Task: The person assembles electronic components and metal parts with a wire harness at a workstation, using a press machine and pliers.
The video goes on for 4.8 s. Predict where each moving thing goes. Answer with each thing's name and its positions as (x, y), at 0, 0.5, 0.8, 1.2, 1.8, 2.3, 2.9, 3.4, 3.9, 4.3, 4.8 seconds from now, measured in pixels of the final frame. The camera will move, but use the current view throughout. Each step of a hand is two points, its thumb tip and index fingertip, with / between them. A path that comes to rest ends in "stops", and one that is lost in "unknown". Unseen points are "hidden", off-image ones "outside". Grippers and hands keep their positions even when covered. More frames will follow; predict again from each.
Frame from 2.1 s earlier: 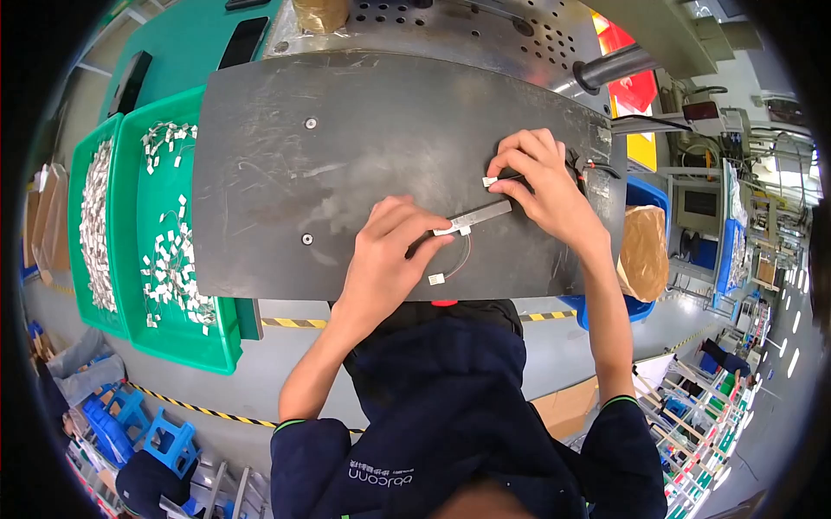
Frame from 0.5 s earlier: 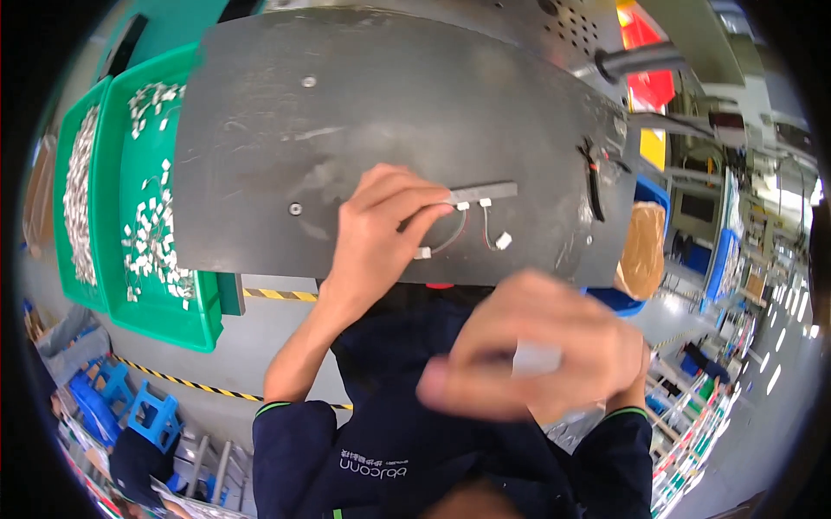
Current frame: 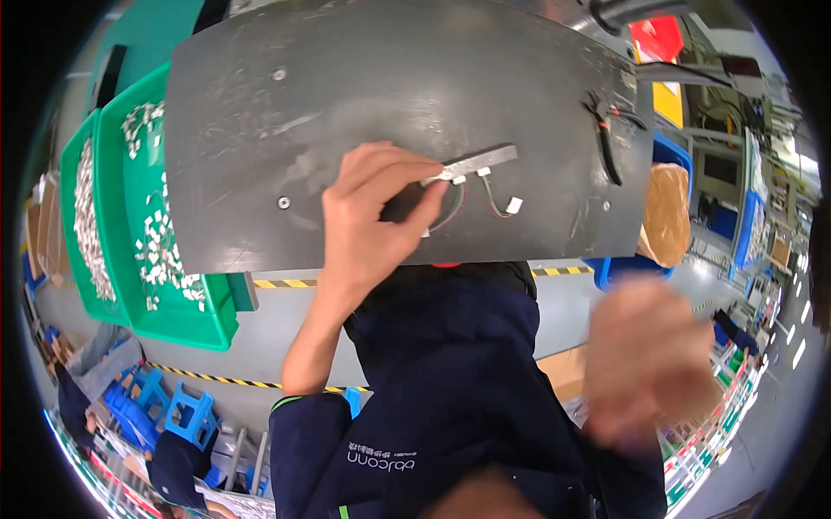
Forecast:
flat metal bar insert: (471, 163) (463, 158) (456, 56) (460, 42) (459, 43) (455, 46) (465, 42) (462, 46) (461, 47) (455, 39) (457, 26)
short wire with white connectors: (451, 213) (445, 207) (402, 102) (434, 55) (434, 58) (427, 65) (430, 61) (420, 67) (443, 58) (437, 52) (435, 39)
short wire with white connectors: (493, 200) (484, 198) (489, 98) (473, 52) (471, 53) (481, 62) (501, 62) (500, 67) (477, 56) (471, 49) (472, 34)
left hand: (437, 185)/(432, 165) (448, 181)/(449, 168) (440, 65)/(437, 58) (437, 67)/(439, 43) (427, 68)/(423, 58) (405, 75)/(405, 67) (398, 72)/(393, 67) (419, 78)/(411, 64) (434, 68)/(436, 58) (429, 65)/(429, 54) (434, 47)/(433, 25)
right hand: (585, 401)/(607, 367) (472, 174)/(469, 160) (458, 74)/(463, 56) (462, 67)/(463, 41) (465, 72)/(469, 58) (484, 85)/(491, 74) (522, 76)/(526, 67) (501, 82)/(509, 63) (474, 77)/(480, 66) (469, 65)/(476, 56) (470, 51)/(476, 23)

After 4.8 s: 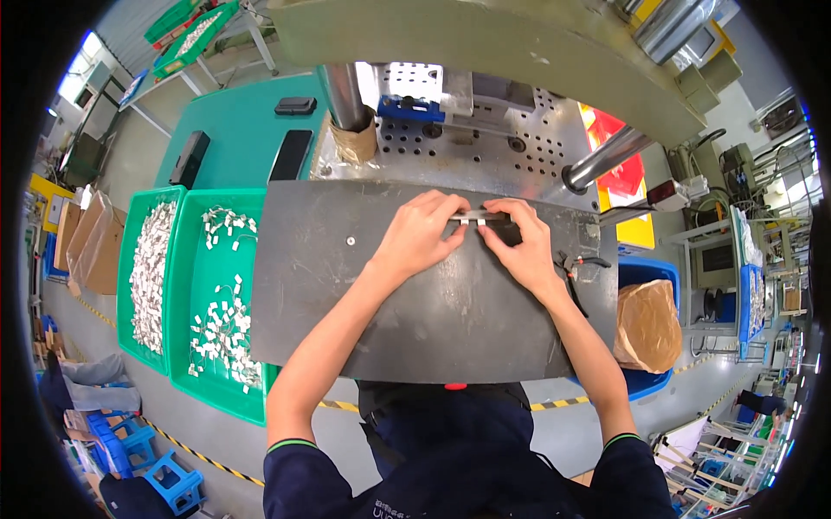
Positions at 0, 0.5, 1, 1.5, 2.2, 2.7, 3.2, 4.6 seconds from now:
flat metal bar insert: (475, 215) (481, 216) (477, 217) (477, 217) (477, 217) (477, 217) (478, 217) (476, 246)
flat metal bar insert: hidden hidden hidden hidden (472, 249) (470, 308) stops
short wire with white connectors: (484, 223) (505, 228) (505, 228) (505, 228) (505, 228) (505, 228) (492, 226) hidden
short wire with white connectors: hidden hidden hidden hidden hidden (457, 317) (437, 316) (437, 316)
steel mold top block: (500, 101) (504, 100) (491, 278) (481, 297) (568, 227) stops
steel mold base plate: (500, 118) (502, 115) (485, 290) (480, 279) (481, 254) stops
left hand: (460, 227)/(460, 211) (467, 221)/(463, 200) (452, 316)/(465, 282) (442, 313)/(452, 279) (441, 257)/(449, 241) (446, 316)/(448, 306) (448, 222)/(454, 213) (458, 254)/(467, 237)
right hand: (485, 229)/(489, 208) (500, 57)/(504, 51) (476, 302)/(491, 255) (478, 323)/(479, 278) (498, 262)/(492, 241) (498, 317)/(493, 305) (505, 225)/(498, 212) (491, 258)/(479, 242)

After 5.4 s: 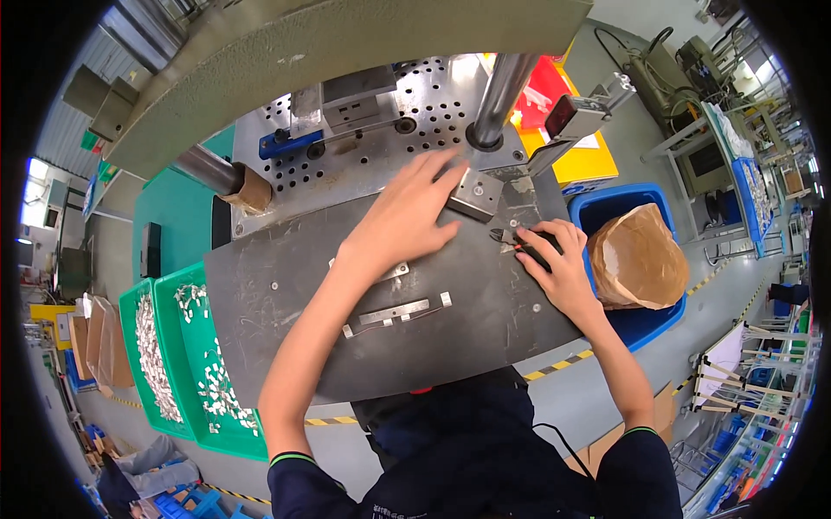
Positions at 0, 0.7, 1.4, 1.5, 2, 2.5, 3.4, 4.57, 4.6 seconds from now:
steel mold top block: (475, 195) (482, 226) (492, 233) (486, 234) (486, 240) (468, 290) (424, 364) (398, 300) (392, 284)
black and orange pliers: (525, 244) (547, 245) (598, 238) (648, 241) (641, 279) (505, 298) (645, 249) (487, 242) (487, 242)
left hand: (458, 213)/(464, 172) (475, 250)/(477, 205) (483, 255)/(480, 214) (476, 256)/(473, 216) (481, 256)/(472, 216) (481, 319)/(460, 260) (438, 377)/(410, 344) (400, 334)/(382, 281) (395, 313)/(377, 256)
right hand: (522, 263)/(522, 227) (539, 261)/(558, 259) (588, 250)/(581, 272) (642, 245)/(625, 257) (659, 270)/(636, 288) (495, 316)/(503, 326) (643, 253)/(636, 269) (434, 328)/(407, 301) (429, 305)/(400, 278)

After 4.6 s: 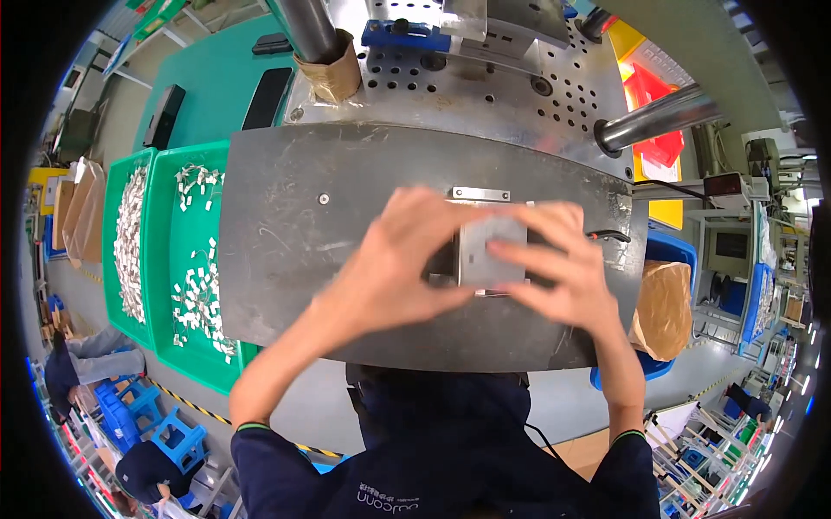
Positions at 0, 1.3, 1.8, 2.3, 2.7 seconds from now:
steel mold top block: (491, 253) (504, 40) (511, 40) (515, 33) (520, 20)
steel mold base plate: (482, 204) (503, 51) (509, 55) (514, 49) (517, 45)
left hand: (467, 282)/(484, 213) (524, 36)/(521, 6) (454, 164)/(458, 152) (457, 159)/(461, 151) (451, 200)/(460, 187)
right hand: (504, 286)/(495, 247) (531, 44)/(538, 27) (514, 38)/(530, 27) (525, 0)/(531, 11) (540, 73)/(552, 44)

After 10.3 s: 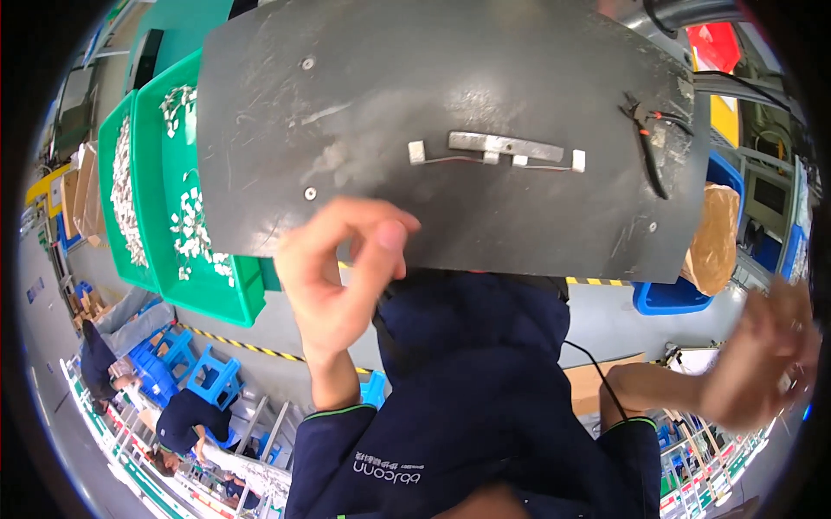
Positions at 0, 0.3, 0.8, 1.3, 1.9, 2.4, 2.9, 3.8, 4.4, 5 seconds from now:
short wire with white connectors: (451, 158) (451, 158) (436, 161) (511, 223) hidden hidden hidden hidden hidden hidden
short wire with white connectors: (548, 166) (548, 166) (540, 160) (538, 212) hidden hidden hidden hidden hidden hidden
small bunch of connector wires: hidden hidden hidden hidden hidden (187, 113) (123, 163) (163, 183) (116, 164) hidden
left hand: (383, 229)/(390, 224) (455, 217)/(455, 210) (465, 181)/(463, 168) (502, 240)/(500, 222) (132, 203)/(125, 203) (192, 118)/(186, 115) (115, 171)/(118, 160) (141, 187)/(151, 166) (93, 185)/(106, 140) (270, 127)/(260, 116)

